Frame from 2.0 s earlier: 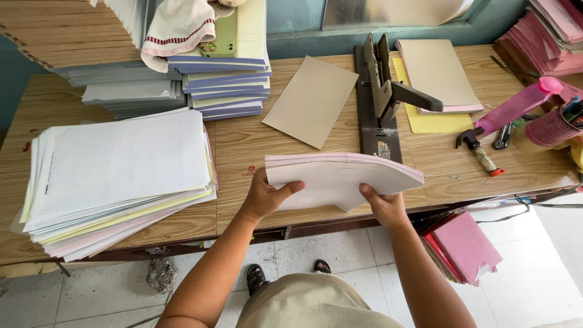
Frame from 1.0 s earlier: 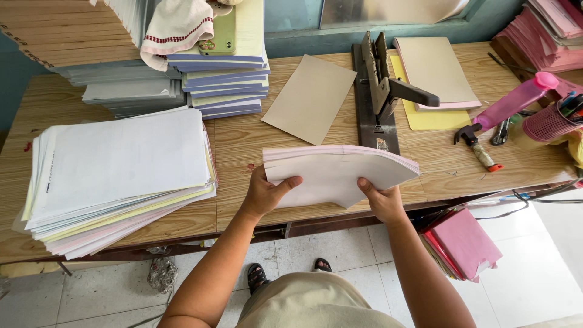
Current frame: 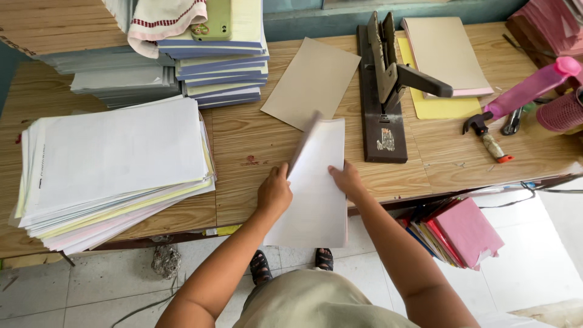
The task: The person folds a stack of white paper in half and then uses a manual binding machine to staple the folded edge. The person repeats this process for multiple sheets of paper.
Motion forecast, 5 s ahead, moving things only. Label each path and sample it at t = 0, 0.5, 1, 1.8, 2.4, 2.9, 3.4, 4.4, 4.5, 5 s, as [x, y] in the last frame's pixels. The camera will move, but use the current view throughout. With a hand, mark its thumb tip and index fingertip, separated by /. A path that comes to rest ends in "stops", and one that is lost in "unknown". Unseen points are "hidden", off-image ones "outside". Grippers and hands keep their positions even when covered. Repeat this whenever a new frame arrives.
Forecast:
sheaf of white and pink paper: [312, 184] [314, 191] [318, 162] [307, 176] [320, 176] [318, 177] [330, 115] [331, 133] [327, 137] [323, 138]
left hand: [287, 183]/[287, 168] [292, 190]/[293, 169] [300, 152]/[295, 137] [291, 163]/[290, 150] [299, 177]/[302, 155] [298, 169]/[288, 159] [296, 133]/[273, 116] [299, 122]/[285, 110] [308, 126]/[293, 109] [290, 125]/[283, 118]
right hand: [326, 170]/[334, 162] [328, 181]/[337, 152] [335, 159]/[347, 140] [328, 197]/[311, 164] [333, 187]/[345, 153] [333, 179]/[343, 166] [355, 140]/[358, 140] [370, 120]/[370, 114] [368, 124]/[366, 110] [359, 134]/[355, 139]

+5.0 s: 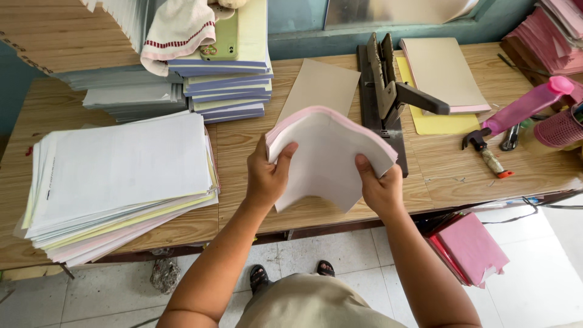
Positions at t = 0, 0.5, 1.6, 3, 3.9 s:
sheaf of white and pink paper: [325, 157] [323, 159] [301, 172] [323, 174] [310, 169]
left hand: [294, 144]/[287, 137] [293, 155]/[283, 149] [286, 157]/[287, 147] [270, 175]/[261, 169] [256, 179]/[253, 175]
right hand: [360, 153]/[357, 157] [360, 139]/[360, 138] [282, 163]/[263, 89] [370, 179]/[370, 178] [357, 186]/[354, 186]

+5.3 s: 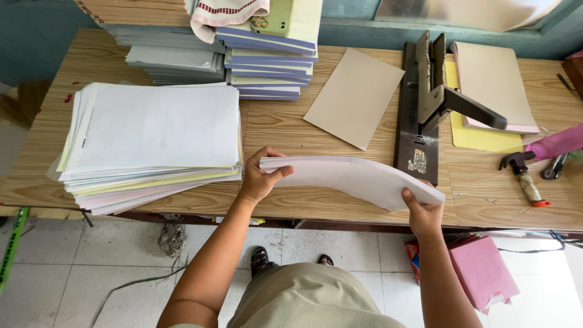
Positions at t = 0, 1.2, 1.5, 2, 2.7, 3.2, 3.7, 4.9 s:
sheaf of white and pink paper: [351, 178] [352, 174] [351, 175] [352, 175] [342, 178] [337, 145] [360, 167] [359, 173]
left hand: [293, 169]/[283, 158] [296, 168]/[290, 157] [300, 169]/[292, 156] [296, 170]/[288, 160] [303, 167]/[294, 160] [313, 153]/[304, 142] [327, 171]/[319, 157] [307, 176]/[306, 172]
right hand: [405, 189]/[410, 182] [404, 177]/[410, 171] [406, 184]/[412, 179] [408, 183]/[451, 159] [347, 170]/[347, 144] [379, 152]/[381, 149] [378, 174]/[374, 174] [379, 180]/[377, 177]

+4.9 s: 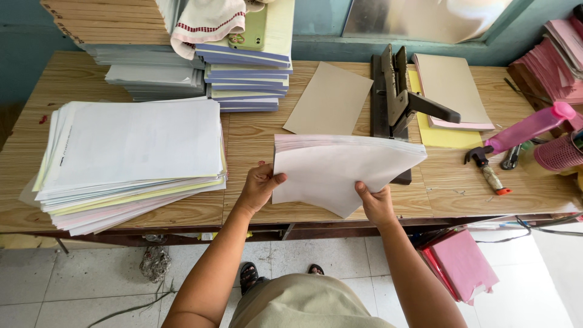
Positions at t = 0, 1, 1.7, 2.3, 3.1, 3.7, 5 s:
sheaf of white and pink paper: [337, 170] [326, 167] [322, 183] [351, 186] [331, 155] [318, 179] [359, 222]
tan cardboard sheet: [329, 102] [329, 102] [329, 102] [329, 102] [275, 139] hidden hidden
left hand: [288, 176]/[287, 173] [295, 151]/[294, 153] [288, 194]/[285, 199] [294, 166]/[290, 155] [311, 236]/[297, 211] [279, 219]/[269, 222] [298, 190]/[299, 194]
right hand: [356, 176]/[353, 173] [343, 171]/[343, 179] [339, 182]/[341, 189] [367, 190]/[370, 199] [352, 162]/[353, 170] [334, 177]/[340, 180] [396, 260]/[395, 252]

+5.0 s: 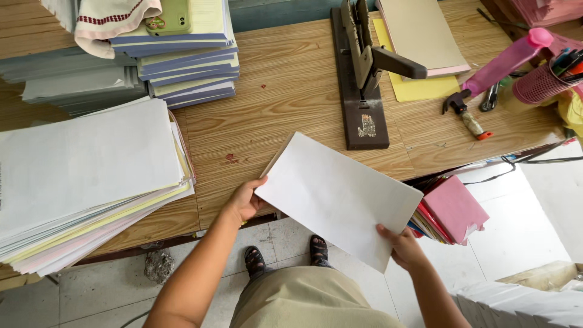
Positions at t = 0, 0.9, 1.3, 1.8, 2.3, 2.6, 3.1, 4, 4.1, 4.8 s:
sheaf of white and pink paper: [337, 198] [309, 152] [309, 161] [308, 160] [308, 162] [311, 162] [323, 156] [315, 152] [317, 150] [316, 159]
left hand: [268, 178]/[270, 181] [254, 163]/[240, 156] [252, 162]/[239, 155] [254, 166]/[243, 158] [249, 165]/[251, 151] [296, 158]/[292, 148] [283, 153]/[281, 143] [284, 167]/[276, 163] [283, 165]/[276, 160] [287, 174]/[280, 159]
right hand: [380, 228]/[378, 219] [355, 156]/[362, 144] [366, 155]/[370, 145] [358, 160]/[365, 151] [363, 158]/[369, 149] [362, 158]/[367, 149] [373, 166]/[384, 149] [330, 160]/[334, 155] [333, 160]/[336, 155] [335, 178]/[336, 167]

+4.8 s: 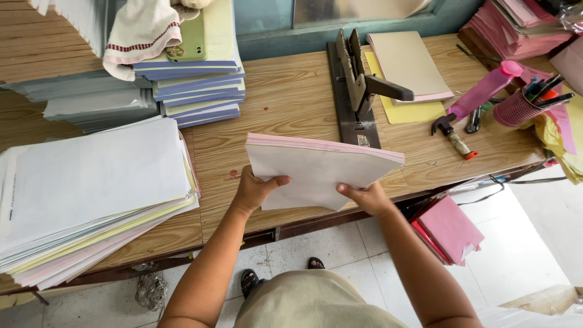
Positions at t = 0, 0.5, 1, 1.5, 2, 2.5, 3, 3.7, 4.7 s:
sheaf of white and pink paper: [319, 170] [311, 179] [320, 172] [316, 178] [310, 188] [301, 189] [290, 191] [296, 175] [305, 179]
left hand: [292, 184]/[286, 170] [297, 187]/[292, 174] [254, 173]/[243, 167] [263, 185]/[254, 178] [261, 188]/[247, 187] [260, 195]/[248, 188] [232, 189]/[232, 181] [244, 195]/[249, 185] [245, 191]/[246, 190]
right hand: [337, 188]/[338, 179] [324, 169]/[325, 162] [366, 160]/[373, 160] [361, 182]/[360, 175] [359, 178]/[376, 138] [311, 186]/[309, 179] [309, 187]/[309, 177] [328, 169]/[333, 175] [336, 187]/[332, 190]

